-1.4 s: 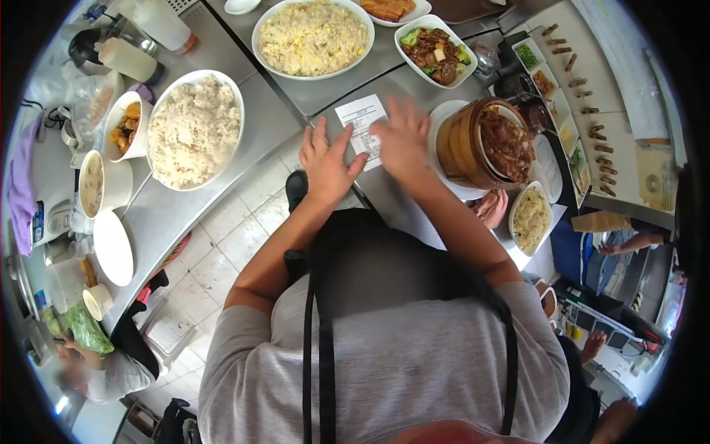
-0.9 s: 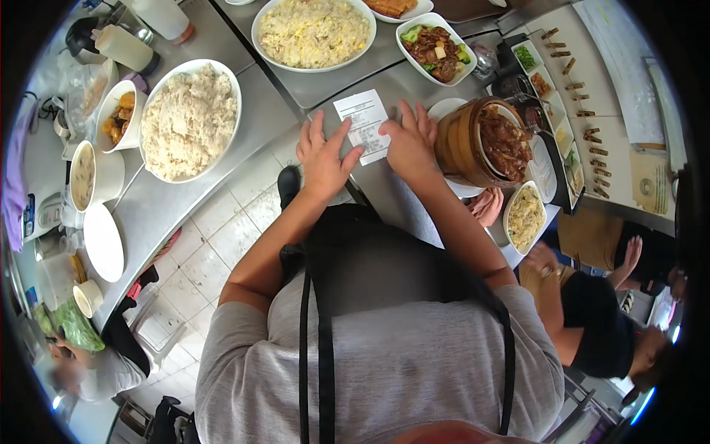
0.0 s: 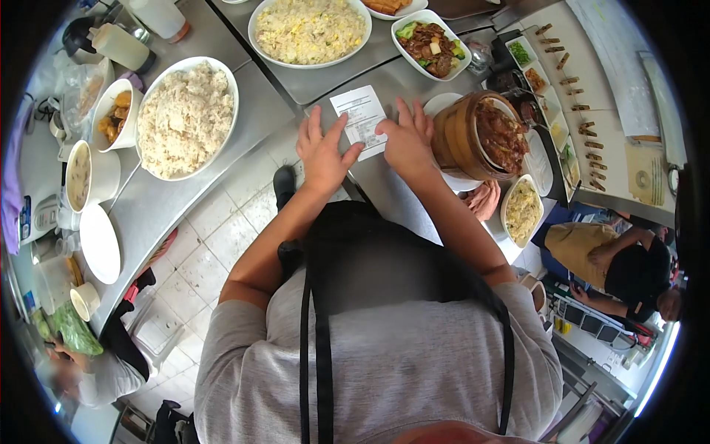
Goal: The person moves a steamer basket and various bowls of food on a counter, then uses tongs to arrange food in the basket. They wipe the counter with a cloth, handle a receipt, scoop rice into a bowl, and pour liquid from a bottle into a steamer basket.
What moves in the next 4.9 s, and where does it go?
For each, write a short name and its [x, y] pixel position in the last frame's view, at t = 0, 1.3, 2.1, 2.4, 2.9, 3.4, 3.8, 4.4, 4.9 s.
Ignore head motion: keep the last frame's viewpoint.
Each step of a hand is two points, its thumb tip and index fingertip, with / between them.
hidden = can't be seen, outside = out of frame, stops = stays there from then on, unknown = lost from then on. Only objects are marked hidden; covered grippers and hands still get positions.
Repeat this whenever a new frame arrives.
white paper receipt: [361, 122] [361, 122] [361, 122] [361, 122] [342, 130] [329, 112] [303, 109] outside hidden
bamboo steamer basket of chicken feet: [488, 135] [488, 135] [488, 135] [488, 135] [488, 135] [488, 135] [483, 132] [423, 92] [405, 76]
bamboo steamer basket of chicken feet: [443, 140] [443, 140] [443, 140] [443, 140] [443, 140] [443, 140] [441, 142] [392, 119] [381, 110]
round white plate: [448, 143] [448, 143] [448, 143] [448, 143] [448, 143] [445, 142] [443, 141] [387, 113] [381, 104]
right hand: [390, 135]/[384, 132] [401, 130]/[399, 130] [388, 144]/[382, 144] [404, 132]/[404, 130] [375, 151]/[364, 135] [486, 186]/[479, 183] [479, 164]/[478, 164] [430, 148]/[432, 151] [422, 133]/[421, 138]

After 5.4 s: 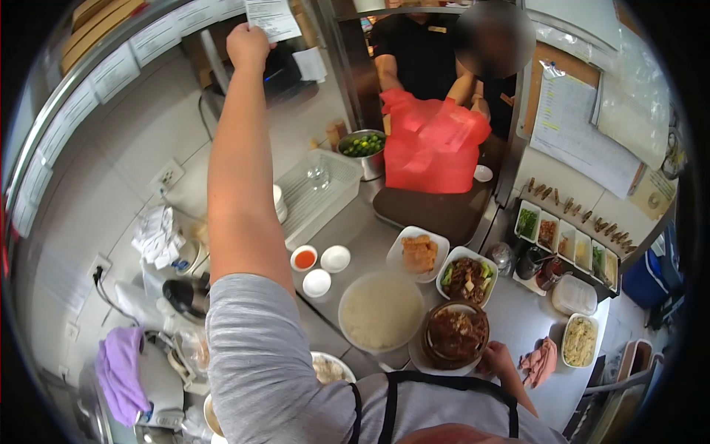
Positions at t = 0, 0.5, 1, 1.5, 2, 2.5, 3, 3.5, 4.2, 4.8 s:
white paper receipt: [272, 16] outside hidden hidden hidden hidden hidden hidden hidden hidden
bamboo steamer basket of chicken feet: [456, 332] [455, 339] [451, 335] [451, 326] [512, 297] [519, 324] stops
metal spoon: hidden hidden hidden hidden hidden hidden hidden hidden [551, 259] [551, 309]
left hand: [255, 29]/[262, 28] outside [370, 199]/[378, 194] [409, 331]/[415, 309] [480, 296]/[478, 271] [513, 290]/[501, 281] [438, 335]/[435, 324] [416, 358]/[410, 345] stops
right hand: [483, 348]/[481, 353] [482, 347]/[481, 352] [482, 348]/[490, 340] [469, 365]/[493, 312] [526, 343]/[555, 285] [533, 353]/[554, 307] [550, 258]/[548, 256] [547, 257]/[546, 255] [565, 262]/[563, 263] [570, 305]/[567, 303]

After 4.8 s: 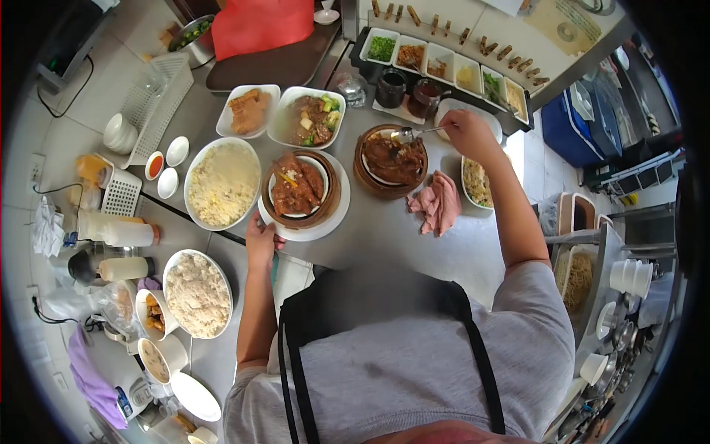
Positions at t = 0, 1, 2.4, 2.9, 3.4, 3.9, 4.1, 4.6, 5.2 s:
metal spoon: [422, 131] [437, 91] [362, 80] [395, 84] [421, 89] [441, 93] [442, 94] [448, 97] [429, 116]
left hand: [272, 224]/[264, 211] [269, 231]/[262, 212] [272, 225]/[264, 211] [271, 225]/[263, 209] [272, 225]/[264, 210] [233, 201]/[228, 188] [155, 108]/[152, 95] [206, 147]/[207, 132] [225, 211]/[220, 195]
right hand: [450, 123]/[446, 122] [439, 77]/[438, 71] [395, 86]/[392, 85] [420, 65]/[421, 66] [442, 86]/[443, 87] [457, 93]/[463, 99] [459, 92]/[467, 93] [466, 100]/[474, 111] [452, 149]/[453, 141]

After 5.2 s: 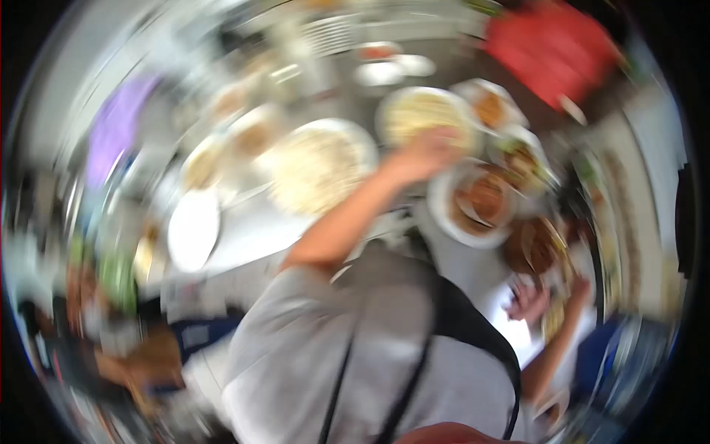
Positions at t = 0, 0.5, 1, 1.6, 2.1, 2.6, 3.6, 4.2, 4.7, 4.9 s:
metal spoon: [578, 246] [564, 244] [591, 242] [590, 239] [590, 233] [516, 188] [605, 236] hidden hidden hidden
left hand: [457, 156]/[458, 140] [422, 159]/[417, 141] [418, 157]/[418, 143] [421, 152]/[421, 139] [433, 163]/[435, 151] [432, 177]/[434, 166] [437, 196]/[434, 182] [508, 254]/[509, 247] [528, 246]/[521, 220] [522, 253]/[517, 233]
right hand: [569, 279]/[572, 275] [576, 262]/[576, 266] [595, 264]/[589, 268] [598, 245]/[596, 253] [600, 247]/[597, 257] [532, 201]/[538, 207] [606, 247]/[607, 247] [535, 295]/[541, 292] [555, 272]/[554, 273] [541, 291]/[542, 292]

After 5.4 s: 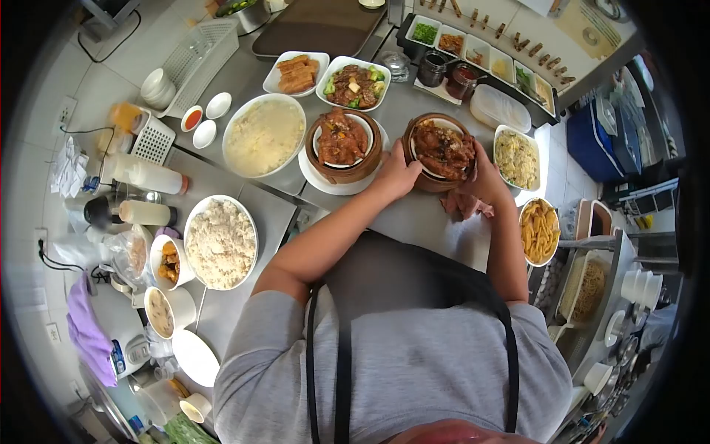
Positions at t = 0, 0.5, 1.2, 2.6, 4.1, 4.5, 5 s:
bamboo steamer basket of chicken feet: [440, 151] [339, 118] [322, 126] stops
pink cloth: [465, 204] [470, 184] stops
left hand: [414, 162]/[399, 135] [322, 140]/[315, 132] [275, 170]/[278, 173] [253, 157]/[250, 150] [255, 202]/[266, 214] [259, 223]/[271, 226] [273, 233]/[285, 238]
right hand: [459, 189]/[473, 140] [381, 140]/[372, 83] [394, 167]/[400, 147] [367, 97]/[377, 86] [400, 134]/[399, 127] [403, 123]/[402, 118] [450, 2]/outside

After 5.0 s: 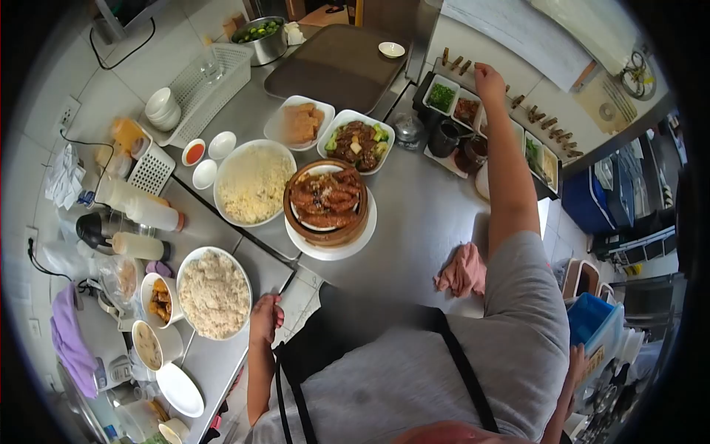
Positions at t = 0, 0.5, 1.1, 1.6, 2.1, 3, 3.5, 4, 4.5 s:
white tub of fried strips: [522, 314] [522, 314] [522, 314] [522, 314] [522, 314] [522, 314] [508, 303] [499, 347] [456, 383]
wooden clothespin: [478, 69] [464, 52] [362, 105] [375, 121] stops
left hand: [269, 295]/[279, 299] [270, 291]/[280, 298] [271, 293]/[280, 302] [299, 322]/[306, 314] [258, 310]/[268, 309] [231, 320]/[242, 313] [236, 324]/[244, 315] [245, 371]/[254, 364] [169, 423]/[169, 411]
right hand: [476, 69]/[478, 64] [465, 57]/[470, 54] [370, 94]/[375, 84] [435, 136]/[436, 125] [442, 157]/[437, 143] [539, 263]/[529, 255] [523, 314]/[514, 291] [530, 337]/[519, 325] [410, 410]/[398, 385]

